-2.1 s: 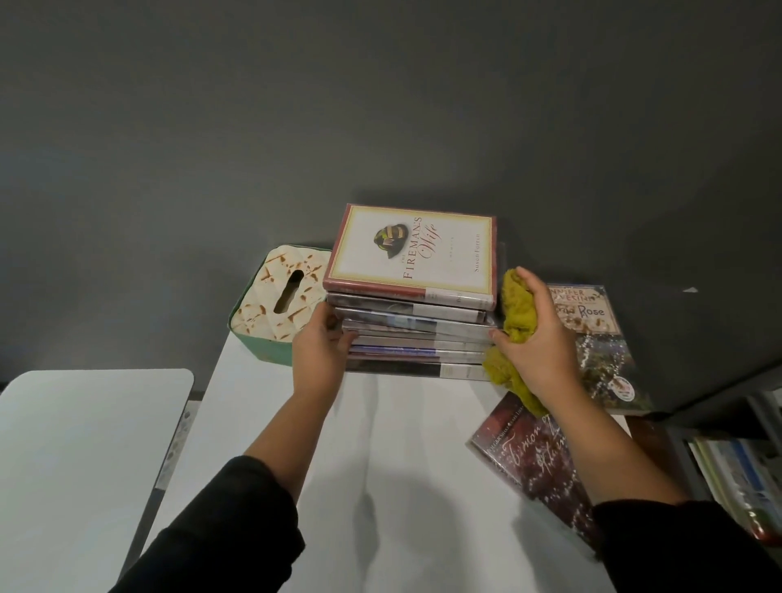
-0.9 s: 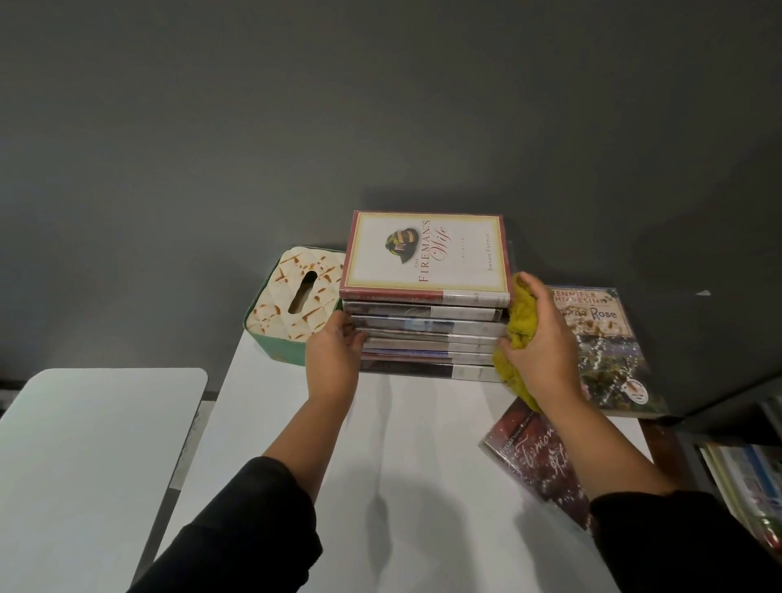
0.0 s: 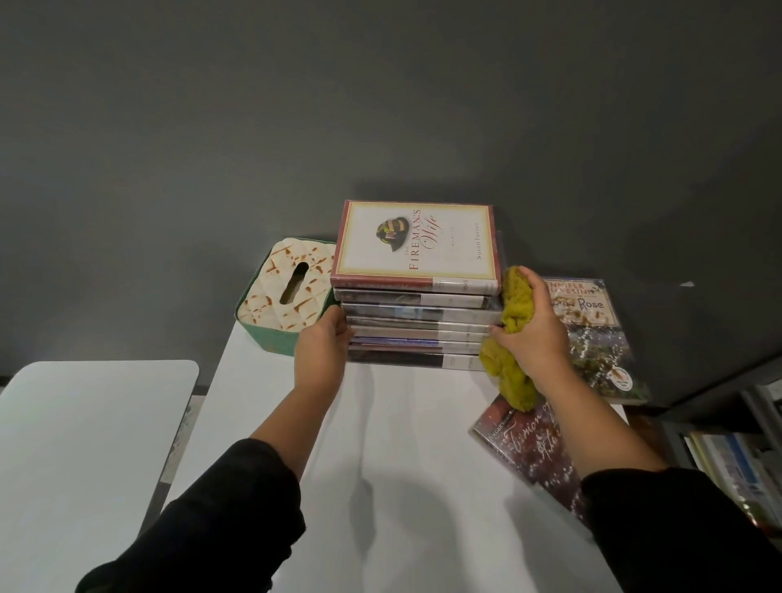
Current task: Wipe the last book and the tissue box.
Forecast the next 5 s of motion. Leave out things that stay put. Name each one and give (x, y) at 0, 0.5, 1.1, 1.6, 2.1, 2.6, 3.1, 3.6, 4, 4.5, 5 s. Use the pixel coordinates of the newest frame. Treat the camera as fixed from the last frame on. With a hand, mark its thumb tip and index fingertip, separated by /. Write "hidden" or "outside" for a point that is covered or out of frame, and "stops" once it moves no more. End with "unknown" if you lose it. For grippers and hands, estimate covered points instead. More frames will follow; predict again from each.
yellow-green cloth: (511, 340) (628, 371) (650, 519) (651, 524) (681, 530) (617, 529) (532, 524) (459, 557) (516, 461) (515, 443) (533, 438)
dark red Timon of Athens book: (534, 450) (534, 450) (534, 450) (541, 453) (537, 425) (451, 386) (405, 360) (412, 364) (432, 384) (431, 382) (459, 395)
left hand: (349, 322)/(352, 313) (398, 376)/(396, 356) (480, 418)/(467, 417) (492, 415)/(488, 433) (462, 373)/(483, 378) (385, 394)/(508, 375) (347, 370)/(480, 358) (347, 376)/(477, 377) (369, 383)/(503, 407) (365, 381)/(492, 401) (399, 400)/(521, 423)
right hand: (489, 324)/(520, 267) (604, 336)/(644, 280) (629, 465)/(636, 442) (627, 468)/(629, 440) (656, 472)/(674, 432) (591, 466)/(653, 393) (491, 548)/(512, 482) (436, 574)/(448, 494) (485, 468)/(513, 428) (472, 433)/(503, 378) (507, 367)/(526, 341)

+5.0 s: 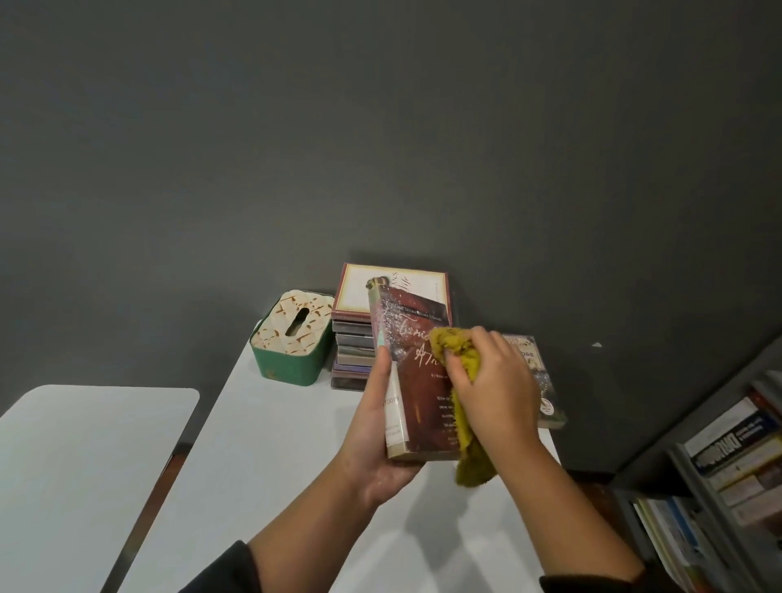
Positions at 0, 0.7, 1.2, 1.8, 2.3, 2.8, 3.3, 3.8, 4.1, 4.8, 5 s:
yellow-green cloth: (462, 391) (455, 396) (460, 389) (459, 405) (466, 409) (455, 411) (407, 397) (463, 398) (410, 411) (452, 396) (405, 408)
dark red Timon of Athens book: (419, 369) (419, 374) (424, 378) (432, 390) (443, 403) (439, 419) (441, 379) (431, 396) (410, 364) (427, 395) (414, 365)
left hand: (385, 348)/(448, 360) (387, 346)/(447, 361) (394, 349)/(449, 365) (403, 357)/(455, 378) (412, 363)/(462, 387) (419, 367)/(466, 397) (400, 363)/(443, 390) (401, 359)/(446, 381) (371, 344)/(427, 366) (391, 359)/(446, 380) (393, 344)/(439, 356)
right hand: (446, 345)/(458, 335) (436, 357)/(451, 356) (442, 347)/(456, 341) (440, 343)/(452, 337) (451, 328)/(457, 302) (438, 327)/(439, 305) (383, 382)/(382, 346) (458, 346)/(466, 325) (388, 410)/(396, 372) (448, 315)/(453, 290) (365, 385)/(366, 345)

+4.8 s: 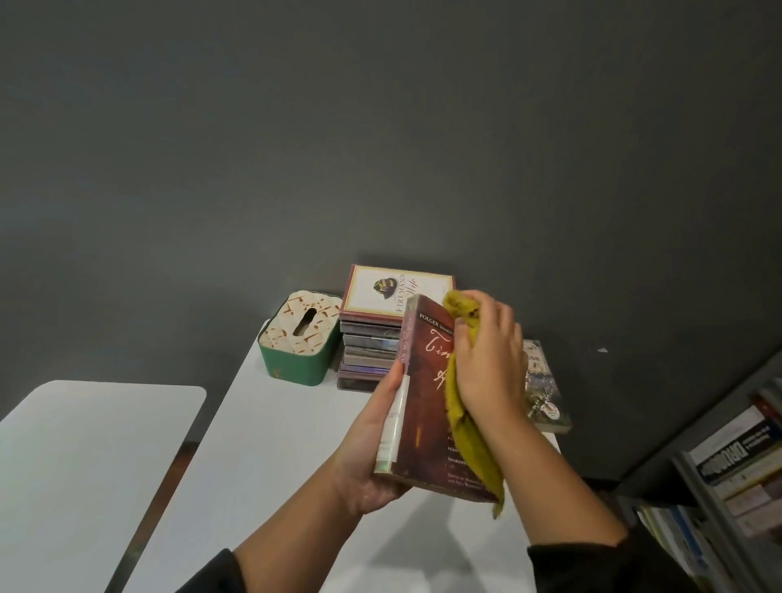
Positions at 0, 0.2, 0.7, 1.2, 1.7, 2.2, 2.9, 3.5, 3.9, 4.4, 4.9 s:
yellow-green cloth: (461, 397) (416, 407) (464, 416) (534, 391) (473, 414) (466, 393) (484, 308) (448, 335) (448, 341) (486, 353) (572, 399)
dark red Timon of Athens book: (437, 395) (423, 364) (414, 342) (459, 355) (444, 379) (441, 392) (438, 289) (406, 294) (404, 296) (407, 291) (404, 289)
left hand: (401, 359)/(455, 381) (404, 344)/(449, 356) (359, 329)/(411, 331) (397, 342)/(430, 342) (419, 374)/(432, 354) (417, 394)/(425, 361) (386, 294)/(405, 257) (373, 310)/(361, 268) (369, 310)/(357, 273) (422, 298)/(409, 258) (508, 378)/(495, 356)
right hand: (458, 316)/(462, 292) (377, 383)/(377, 344) (433, 413)/(454, 350) (534, 333)/(548, 312) (474, 360)/(474, 312) (467, 346)/(478, 304) (484, 276)/(510, 259) (442, 314)/(458, 295) (439, 315)/(456, 300) (484, 322)/(498, 308) (564, 366)/(577, 363)

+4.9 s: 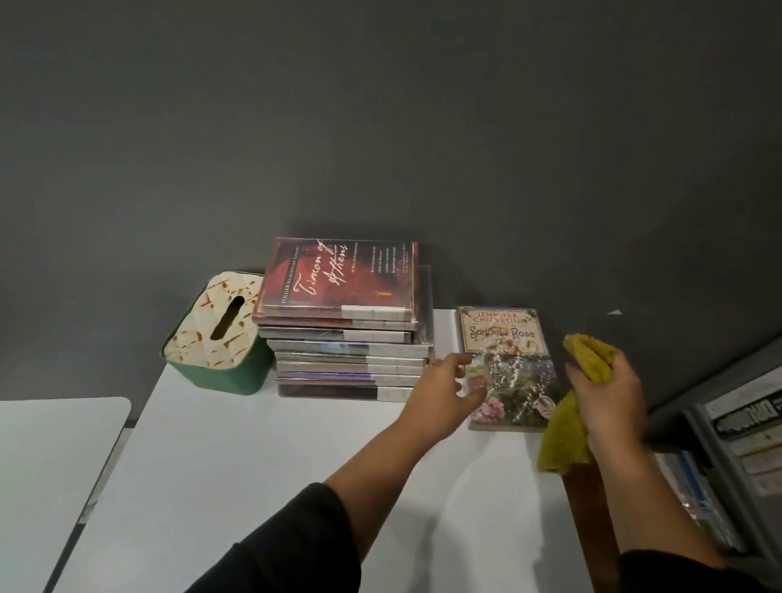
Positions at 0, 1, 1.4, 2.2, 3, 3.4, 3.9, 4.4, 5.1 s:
yellow-green cloth: (574, 403) (563, 434) (602, 469) outside outside outside (184, 592) (268, 569) outside
floral Sonoma Rose book: (508, 367) (515, 371) (540, 395) (417, 521) (15, 572) outside (46, 534) (77, 552) (157, 509)
left hand: (488, 387)/(473, 353) (474, 377)/(482, 392) (490, 414)/(498, 422) (353, 535)/(463, 471) outside/(194, 464) outside/(204, 469) (89, 547)/(175, 482) outside/(203, 467) (61, 517)/(226, 444)
right hand: (566, 360)/(583, 353) (548, 402)/(565, 385) (587, 435)/(608, 408) (548, 527)/(558, 469) outside outside (181, 582)/(130, 560) (239, 498)/(255, 419) outside/(71, 573)

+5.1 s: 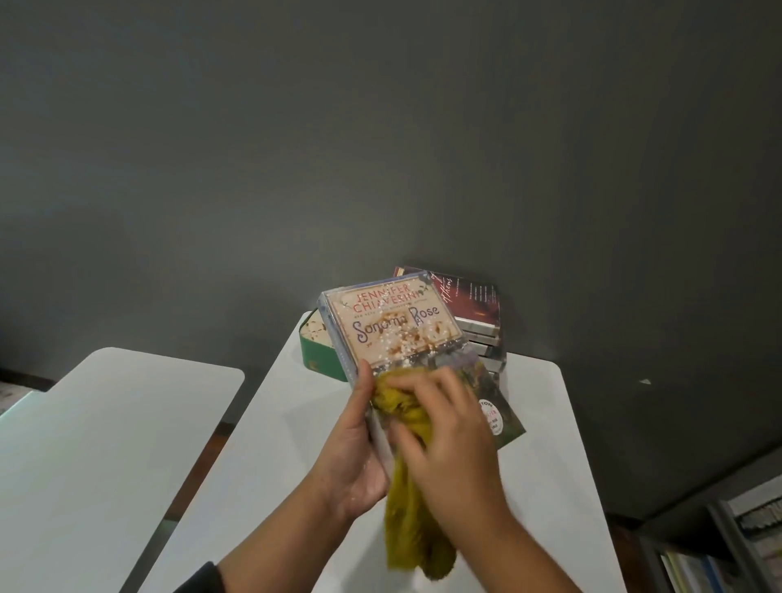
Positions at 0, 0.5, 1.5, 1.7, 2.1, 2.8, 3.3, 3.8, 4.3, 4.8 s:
yellow-green cloth: (409, 471) (426, 464) (460, 453) (466, 445) (473, 445) (438, 456) (471, 440) (460, 435) (486, 436) (480, 442)
floral Sonoma Rose book: (413, 367) (409, 375) (418, 396) (421, 400) (430, 409) (427, 420) (444, 436) (452, 454) (449, 454) (444, 447)
left hand: (373, 357)/(425, 357) (432, 438)/(437, 385) (420, 455)/(428, 386) (421, 459)/(428, 390) (425, 466)/(431, 400) (421, 464)/(436, 403) (429, 467)/(438, 399) (438, 491)/(458, 411) (433, 490)/(452, 407) (438, 460)/(443, 401)
right hand: (384, 414)/(382, 380) (422, 402)/(401, 371) (452, 372)/(450, 341) (462, 360)/(462, 322) (465, 352)/(466, 323) (422, 375)/(420, 338) (469, 345)/(466, 315) (442, 323)/(440, 297) (497, 342)/(498, 327) (487, 343)/(489, 327)

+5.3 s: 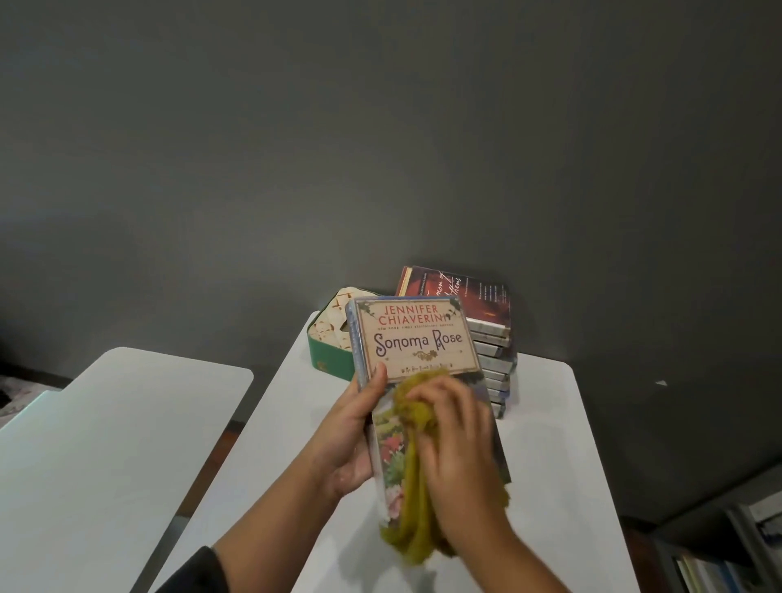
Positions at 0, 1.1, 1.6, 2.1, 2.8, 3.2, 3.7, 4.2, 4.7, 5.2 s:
yellow-green cloth: (418, 471) (560, 449) (509, 401) (506, 429) (541, 444) (551, 508) (515, 540) (537, 470) (508, 381) (509, 408)
floral Sonoma Rose book: (424, 397) (456, 403) (466, 398) (459, 429) (481, 416) (467, 449) (428, 471) (424, 476) stops
cream Fireman's Wife book: hidden hidden hidden (446, 329) (446, 329) (446, 329) (446, 329) (446, 329) (448, 326) (450, 356)
left hand: (392, 371)/(412, 355) (401, 394)/(393, 381) (429, 426)/(438, 379) (417, 453)/(432, 406) (428, 461)/(440, 405) (406, 451)/(426, 392) (380, 418)/(390, 444) (369, 412)/(370, 382) (405, 292)/(403, 320) (412, 326)/(396, 342)
right hand: (414, 419)/(405, 393) (553, 399)/(544, 339) (468, 368)/(457, 318) (519, 359)/(517, 320) (594, 358)/(550, 352) (531, 451)/(526, 425) (484, 492)/(491, 465) (520, 401)/(519, 405) (489, 328)/(495, 326) (489, 345)/(491, 349)

